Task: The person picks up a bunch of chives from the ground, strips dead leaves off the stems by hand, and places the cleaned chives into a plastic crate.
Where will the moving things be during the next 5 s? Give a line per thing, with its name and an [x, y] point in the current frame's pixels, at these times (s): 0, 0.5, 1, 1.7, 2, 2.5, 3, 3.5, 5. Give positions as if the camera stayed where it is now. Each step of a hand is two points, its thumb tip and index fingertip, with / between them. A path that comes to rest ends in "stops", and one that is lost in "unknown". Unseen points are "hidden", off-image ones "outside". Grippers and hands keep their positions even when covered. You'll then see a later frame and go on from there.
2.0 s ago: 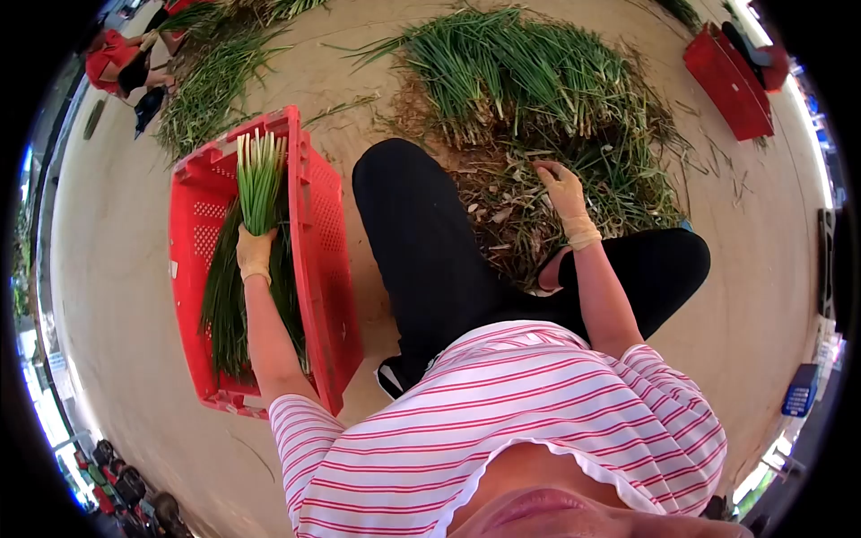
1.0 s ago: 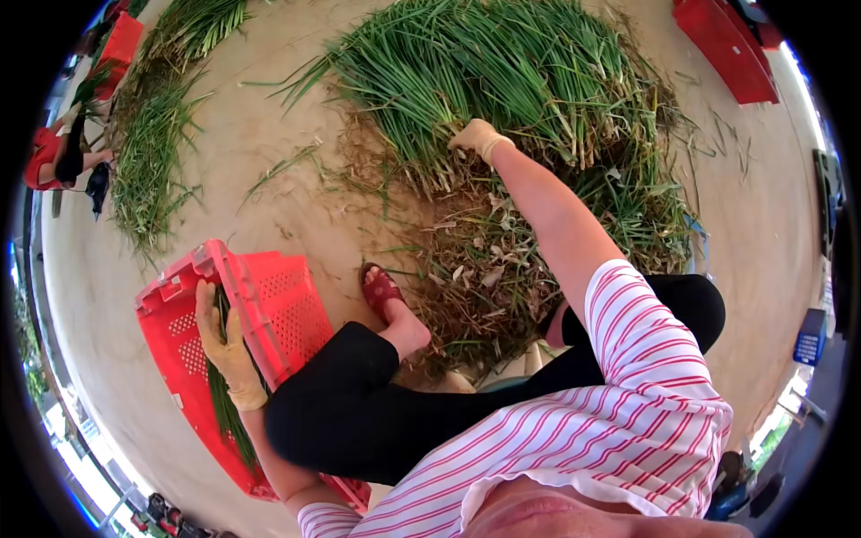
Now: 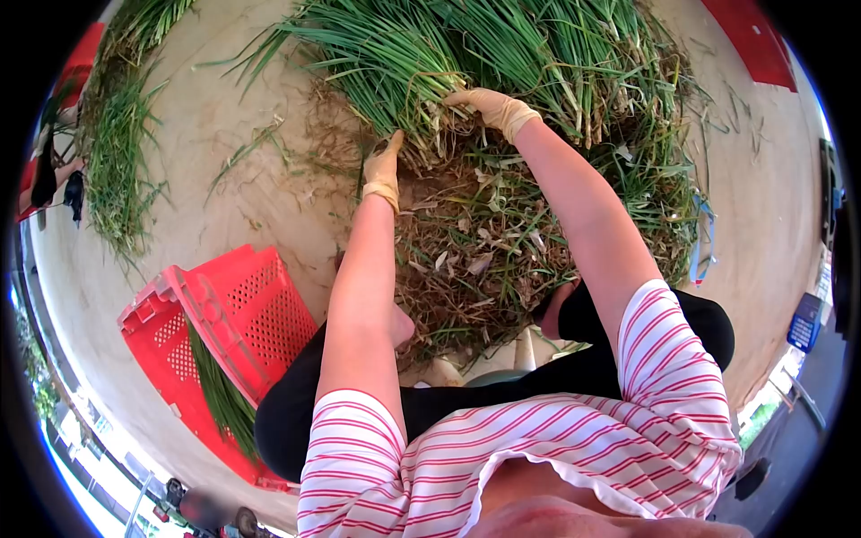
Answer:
bunch of green chives: [377, 87] [386, 89] [370, 97] [336, 96] [234, 148] [363, 211] [366, 240] [560, 248] [198, 402]
left hand: [399, 132]/[379, 154] [413, 126]/[415, 125] [390, 133]/[399, 132] [340, 149]/[343, 157] [227, 252]/[236, 259] [417, 253]/[431, 245] [428, 258]/[440, 252] [497, 339]/[462, 306] [133, 474]/[140, 463]
right hand: [443, 101]/[441, 106] [442, 102]/[455, 99] [423, 138]/[432, 131] [426, 112]/[423, 120] [407, 129]/[405, 136] [427, 246]/[440, 230] [450, 289]/[456, 274] [531, 284]/[505, 265] [601, 268]/[589, 251]

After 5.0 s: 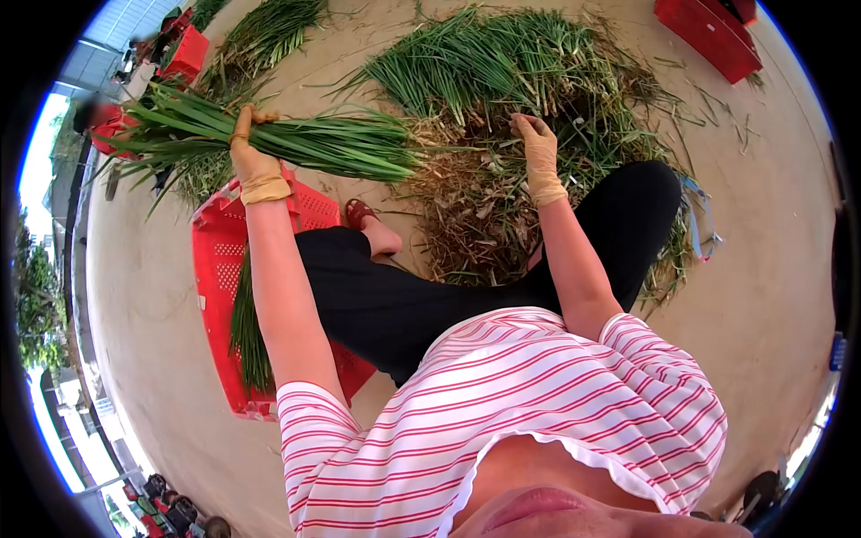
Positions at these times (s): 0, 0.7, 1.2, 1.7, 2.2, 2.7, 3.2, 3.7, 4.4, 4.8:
bunch of green chives: [289, 139] [277, 166] [278, 163] [279, 163] [277, 164] [279, 160] [283, 156] [290, 152] [293, 149] [303, 144]
left hand: [245, 109]/[253, 111] [202, 166]/[212, 163] [197, 175]/[206, 171] [211, 154]/[223, 153] [217, 149]/[227, 148] [208, 154]/[219, 153] [209, 154]/[219, 152] [203, 165]/[212, 165] [216, 146]/[226, 147] [231, 135]/[242, 140]
right hand: [520, 116]/[514, 115] [438, 123]/[429, 131] [519, 101]/[507, 119] [412, 142]/[416, 126] [505, 101]/[494, 100] [457, 110]/[448, 140] [487, 106]/[479, 112] [584, 111]/[568, 118] [492, 112]/[478, 114] [509, 103]/[497, 101]

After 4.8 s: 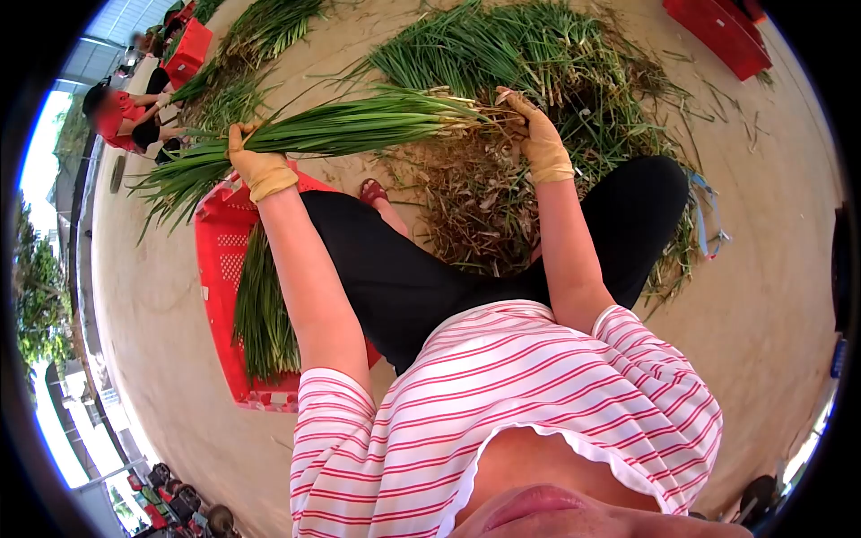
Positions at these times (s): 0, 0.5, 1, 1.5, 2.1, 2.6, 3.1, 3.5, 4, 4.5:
bunch of green chives: [303, 134] [297, 141] [294, 145] [296, 142] [355, 106] [313, 117] [308, 125] [295, 134] [294, 137] [307, 127]
left hand: [230, 128]/[241, 132] [215, 154]/[224, 155] [230, 140]/[238, 146] [235, 127]/[245, 132] [328, 63]/[340, 50] [260, 90]/[269, 88] [245, 113]/[250, 107] [224, 138]/[229, 131] [221, 146]/[227, 137] [241, 128]/[245, 122]
right hand: [512, 93]/[500, 91] [585, 102]/[576, 101] [424, 131]/[423, 120] [494, 143]/[501, 126] [379, 132]/[374, 122] [465, 121]/[466, 133] [504, 118]/[504, 121] [444, 138]/[453, 116] [563, 122]/[548, 120] [393, 135]/[393, 124]

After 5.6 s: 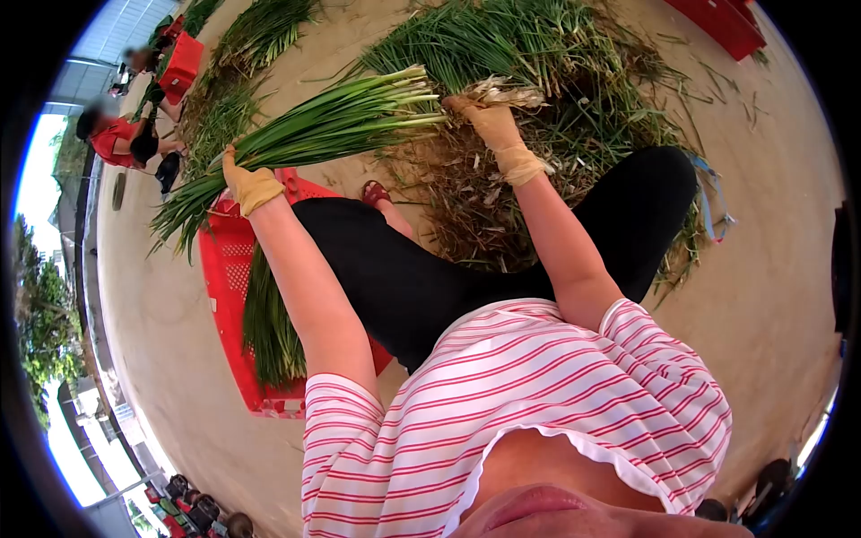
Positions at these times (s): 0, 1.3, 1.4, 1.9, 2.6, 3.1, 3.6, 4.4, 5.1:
bunch of green chives: [299, 136] [299, 138] [305, 134] [309, 135] [309, 131] [316, 134] [306, 133] [313, 130] [323, 126]
left hand: [227, 148]/[229, 140] [242, 130]/[247, 126] [244, 126]/[251, 120] [251, 123]/[258, 117] [231, 144]/[242, 131] [245, 128]/[256, 122] [233, 137]/[241, 129] [251, 117]/[259, 112] [275, 101]/[283, 98]
right hand: [455, 97]/[452, 102] [440, 98]/[441, 115] [431, 112]/[443, 107] [443, 107]/[446, 116] [575, 81]/[567, 76] [442, 102]/[429, 108] [503, 77]/[488, 100] [441, 107]/[447, 111] [414, 120]/[421, 119]

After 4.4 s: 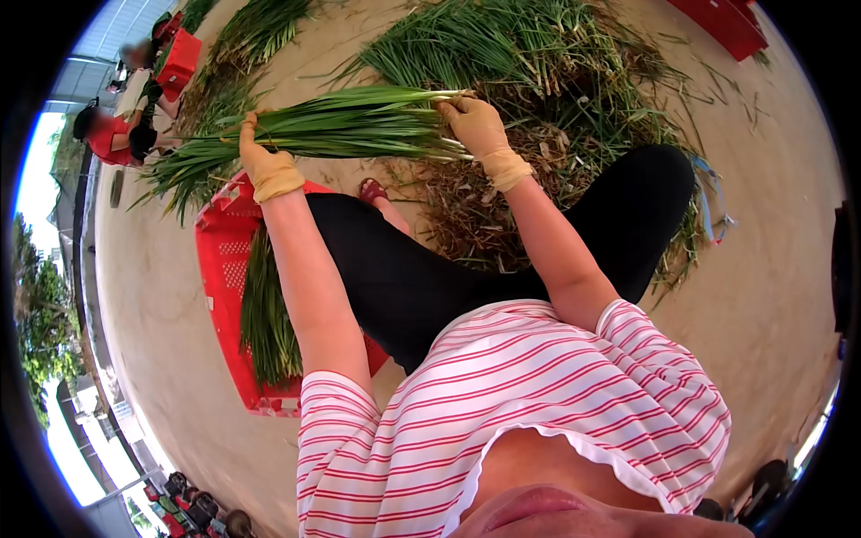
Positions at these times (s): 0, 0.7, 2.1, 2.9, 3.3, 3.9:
bunch of green chives: [309, 129] [319, 125] [326, 124] [310, 116] [307, 118] [299, 118]
left hand: [246, 117]/[255, 111] [271, 101]/[279, 97] [284, 93]/[289, 88] [251, 104]/[251, 99] [243, 113]/[249, 114] [234, 128]/[240, 123]
right hand: [440, 106]/[445, 110] [411, 119]/[418, 118] [395, 164]/[390, 103] [501, 77]/[491, 90] [415, 150]/[424, 140] [471, 113]/[474, 108]

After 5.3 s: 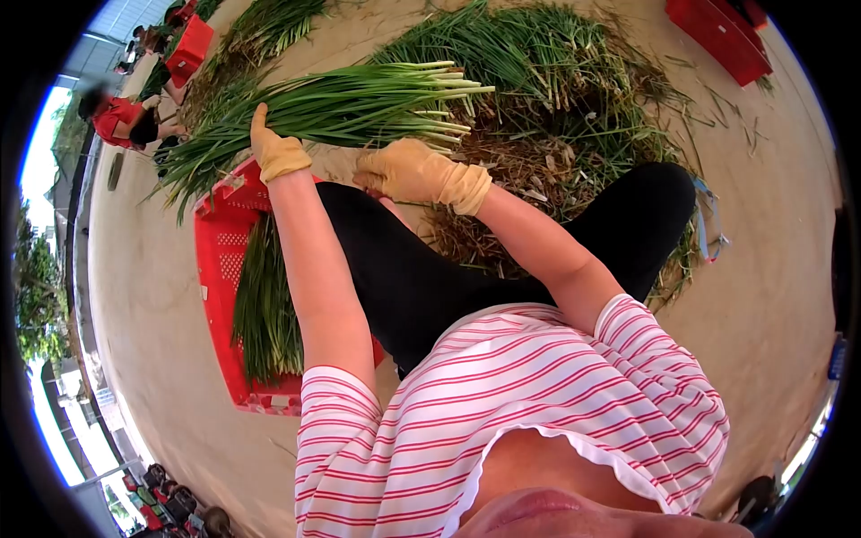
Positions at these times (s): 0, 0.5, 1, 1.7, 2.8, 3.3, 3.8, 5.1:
bunch of green chives: [323, 109] [321, 109] [323, 109] [313, 110] [336, 110] [320, 118] [318, 123] [357, 113]
left hand: [261, 103]/[270, 100] [259, 105]/[267, 99] [261, 102]/[270, 99] [251, 115]/[254, 108] [271, 102]/[276, 97] [264, 125]/[251, 115] [269, 133]/[256, 119] [292, 87]/[304, 84]
right hand: [359, 179]/[369, 176] [401, 108]/[395, 115] [439, 102]/[434, 109] [567, 135]/[566, 173] [521, 101]/[514, 108] [617, 121]/[609, 118] [401, 123]/[406, 105] [343, 185]/[344, 173]

